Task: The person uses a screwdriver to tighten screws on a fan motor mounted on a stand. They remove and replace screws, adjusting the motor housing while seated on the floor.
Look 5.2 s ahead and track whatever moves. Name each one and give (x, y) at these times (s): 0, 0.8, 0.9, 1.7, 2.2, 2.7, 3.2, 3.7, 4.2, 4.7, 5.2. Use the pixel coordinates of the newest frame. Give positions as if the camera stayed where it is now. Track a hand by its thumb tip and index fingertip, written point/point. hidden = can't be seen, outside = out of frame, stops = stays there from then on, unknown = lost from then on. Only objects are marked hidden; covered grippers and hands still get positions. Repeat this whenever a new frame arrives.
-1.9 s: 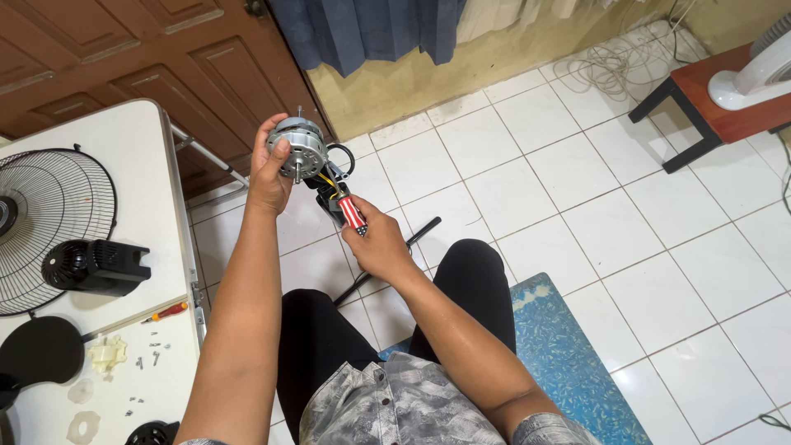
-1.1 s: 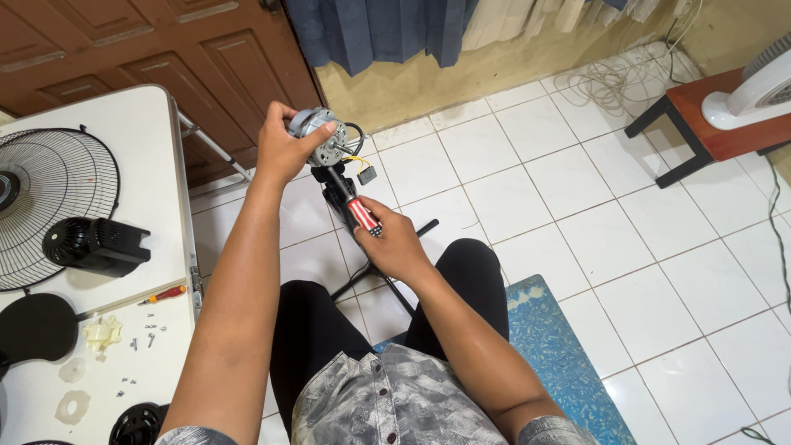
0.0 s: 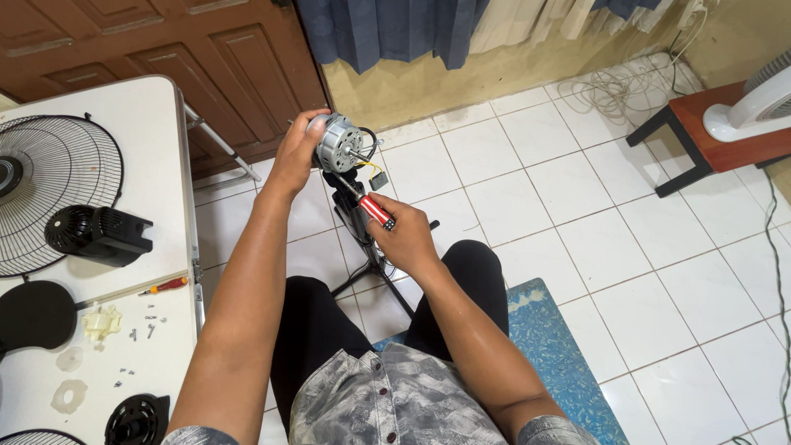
stars-and-stripes handled screwdriver: (373, 209) (373, 199) (375, 192) (387, 188) stops
right hand: (372, 221)/(371, 196) (369, 205)/(372, 188) (390, 185)/(388, 176) (384, 192)/(394, 182) (405, 179)/(405, 187) (388, 196)/(397, 188) (392, 187)/(406, 174) (392, 185)/(399, 181) stops

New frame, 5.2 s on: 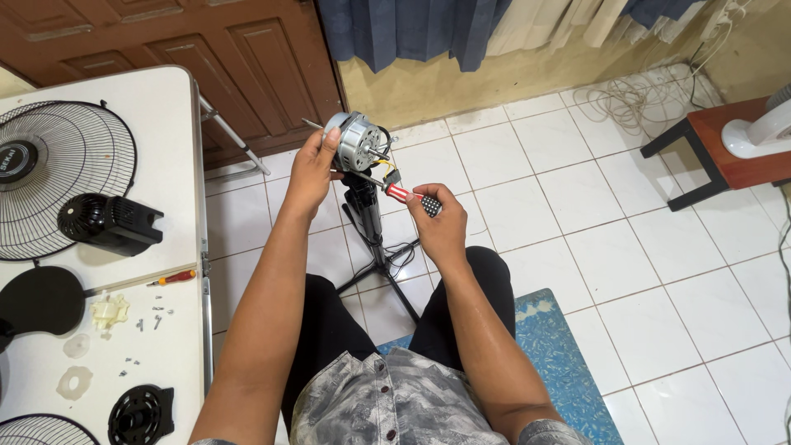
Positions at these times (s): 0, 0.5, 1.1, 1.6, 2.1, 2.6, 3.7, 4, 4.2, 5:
right hand: (409, 194)/(417, 192) (407, 196)/(414, 193) (409, 199)/(413, 203) (406, 202)/(410, 203) (403, 202)/(412, 198) (402, 208)/(409, 194) (393, 208)/(401, 199) (397, 205)/(402, 202) (392, 209)/(398, 206) (388, 203)/(396, 210)

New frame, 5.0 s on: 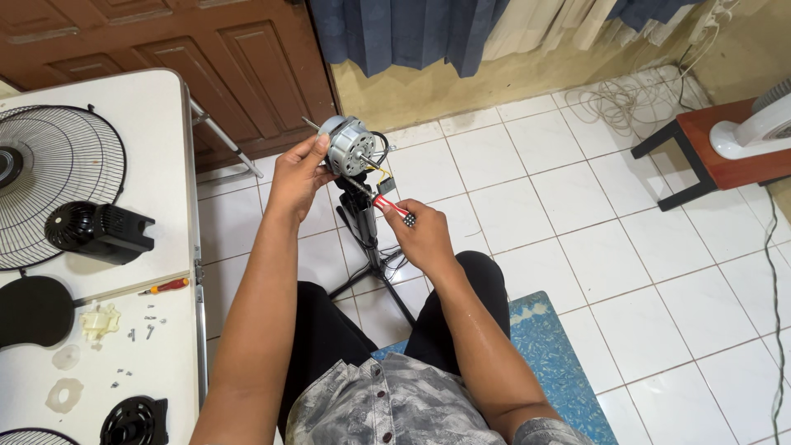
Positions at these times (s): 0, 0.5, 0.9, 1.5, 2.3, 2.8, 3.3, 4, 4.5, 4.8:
stars-and-stripes handled screwdriver: (386, 205) (386, 203) (387, 204) (387, 207) (375, 217) (381, 216) (382, 211) stops
left hand: (323, 137)/(334, 137) (323, 137)/(333, 134) (325, 136)/(336, 136) (326, 139)/(333, 138) (324, 144)/(333, 143) (325, 145)/(335, 146) (327, 145)/(334, 143) (324, 170)/(322, 158) (325, 173)/(328, 172) (326, 172)/(330, 172)
right hand: (384, 207)/(391, 214) (384, 209)/(392, 206) (385, 209)/(392, 208) (384, 213)/(391, 212) (375, 223)/(375, 223) (376, 221)/(386, 212) (380, 220)/(389, 213) (383, 211)/(390, 208) stops

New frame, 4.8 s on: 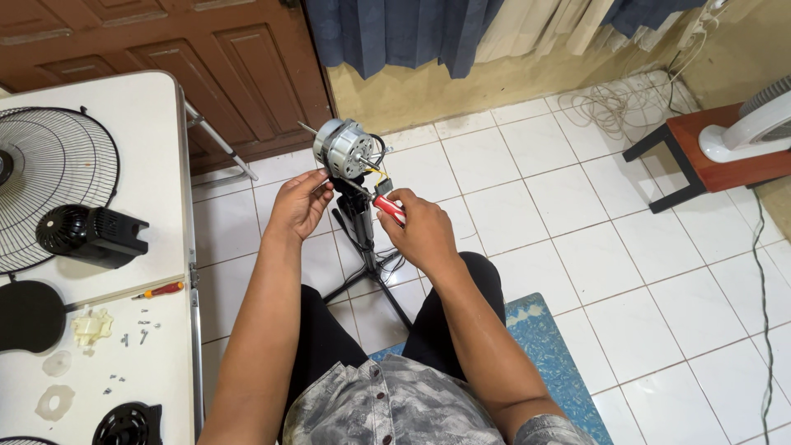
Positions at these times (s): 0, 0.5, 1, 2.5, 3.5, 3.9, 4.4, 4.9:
right hand: (380, 213)/(390, 201) (381, 214)/(391, 200) (389, 210)/(401, 213) (385, 211)/(397, 198) (381, 215)/(399, 198) (385, 219)/(400, 204) stops

